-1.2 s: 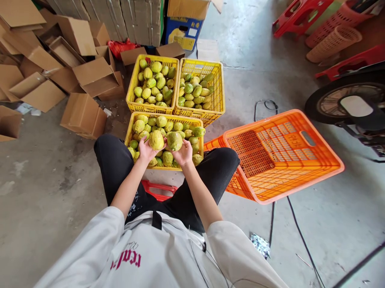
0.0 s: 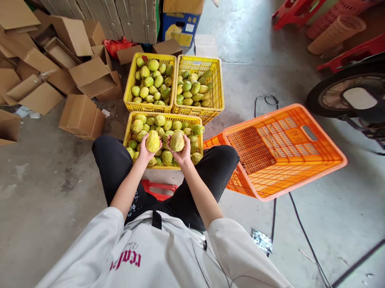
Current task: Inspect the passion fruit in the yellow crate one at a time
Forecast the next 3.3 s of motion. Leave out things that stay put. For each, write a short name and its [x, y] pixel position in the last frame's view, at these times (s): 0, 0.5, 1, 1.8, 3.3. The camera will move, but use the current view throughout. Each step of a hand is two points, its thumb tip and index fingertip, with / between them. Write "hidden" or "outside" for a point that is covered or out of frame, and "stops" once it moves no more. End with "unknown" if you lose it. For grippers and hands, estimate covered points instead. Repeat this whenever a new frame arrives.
wrinkled green passion fruit: [177, 142] [174, 146] [177, 137] [175, 146] [186, 138]
right hand: [182, 131]/[175, 133] [177, 134]/[172, 137] [182, 132]/[176, 131] [177, 133]/[171, 135] [189, 129]/[180, 126]

